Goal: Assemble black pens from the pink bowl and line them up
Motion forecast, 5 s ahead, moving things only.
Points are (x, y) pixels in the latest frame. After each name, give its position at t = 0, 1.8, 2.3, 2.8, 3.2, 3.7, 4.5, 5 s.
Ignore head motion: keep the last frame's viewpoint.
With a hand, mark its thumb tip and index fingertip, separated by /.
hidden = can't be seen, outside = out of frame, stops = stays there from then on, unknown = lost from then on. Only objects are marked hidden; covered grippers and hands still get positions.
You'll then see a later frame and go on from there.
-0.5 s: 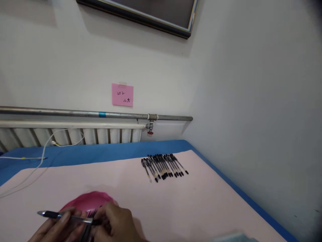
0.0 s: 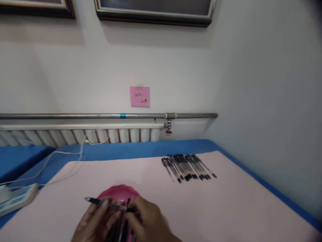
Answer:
black gel pen: (110, 206) (106, 208) (111, 210) (133, 182) (133, 182) (130, 184) (127, 189) (128, 189)
right hand: (128, 216)/(125, 214) (121, 226)/(128, 218) (123, 228)/(120, 224) (136, 189)/(133, 197) (134, 190)/(135, 199) (133, 191)/(130, 194) (130, 196)/(131, 202) (130, 196)/(130, 203)

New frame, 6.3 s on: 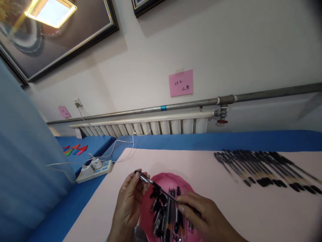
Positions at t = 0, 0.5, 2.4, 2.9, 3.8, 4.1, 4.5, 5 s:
black gel pen: (169, 195) (168, 196) (217, 167) stops
black gel pen: (225, 167) (225, 167) (225, 167) (229, 169) (175, 194) (198, 206) (218, 199) (215, 196)
left hand: (139, 174)/(139, 171) (147, 175)/(146, 175) unknown
right hand: (180, 204)/(173, 206) (180, 205)/(174, 206) (220, 191)/(218, 191) (251, 184)/(246, 189) (192, 214)/(195, 224) (191, 229)/(195, 234) (195, 207)/(199, 209) (201, 203)/(202, 208)

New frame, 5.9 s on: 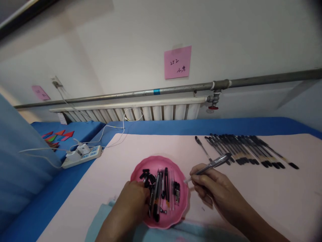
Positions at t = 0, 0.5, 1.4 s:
black gel pen: (207, 168) (207, 170) (212, 183)
left hand: (144, 204)/(149, 208) (153, 196)/(155, 197) (175, 183)/(170, 179)
right hand: (193, 174)/(193, 177) (191, 176)/(192, 179) (190, 183)/(190, 185)

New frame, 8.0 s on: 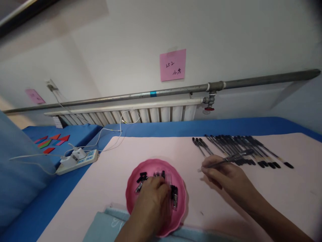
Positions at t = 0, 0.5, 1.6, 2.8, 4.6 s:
black gel pen: (226, 160) (223, 161) (211, 182) (208, 184) (212, 151)
left hand: (166, 194)/(172, 193) (168, 195)/(170, 194) (168, 182)/(167, 179) (171, 183)/(171, 179) (166, 183)/(163, 176)
right hand: (203, 167)/(205, 168) (202, 168)/(204, 168) (186, 187)/(189, 187) (185, 184)/(186, 185) (231, 162)/(226, 163)

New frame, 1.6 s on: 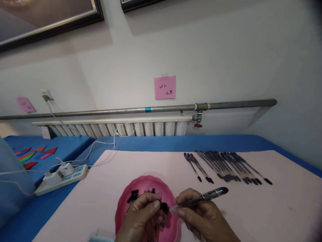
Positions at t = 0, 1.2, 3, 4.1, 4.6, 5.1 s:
black gel pen: (200, 200) (198, 202) (202, 167) stops
left hand: (160, 201)/(158, 198) (163, 202)/(163, 197) (158, 203)/(155, 195) (132, 189)/(135, 190) (147, 218)/(149, 212) (143, 210)/(144, 212)
right hand: (177, 207)/(179, 206) (176, 203)/(177, 204) (219, 179)/(215, 179) (199, 188)/(199, 195) stops

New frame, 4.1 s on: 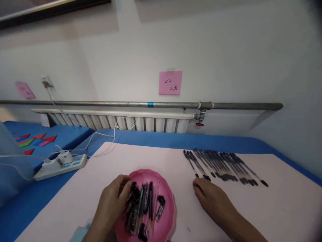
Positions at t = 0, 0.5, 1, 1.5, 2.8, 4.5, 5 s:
clear and black pen cap: hidden hidden (146, 190) hidden (139, 187) hidden hidden
left hand: (132, 181)/(134, 182) (144, 209)/(146, 203) (141, 201)/(142, 203) (142, 198)/(141, 202) (150, 210)/(151, 209) (145, 182)/(143, 186) (144, 182)/(142, 186)
right hand: (198, 184)/(196, 191) (197, 185)/(197, 191) (197, 185)/(198, 193) (196, 186)/(199, 194) (177, 192)/(181, 205) unknown

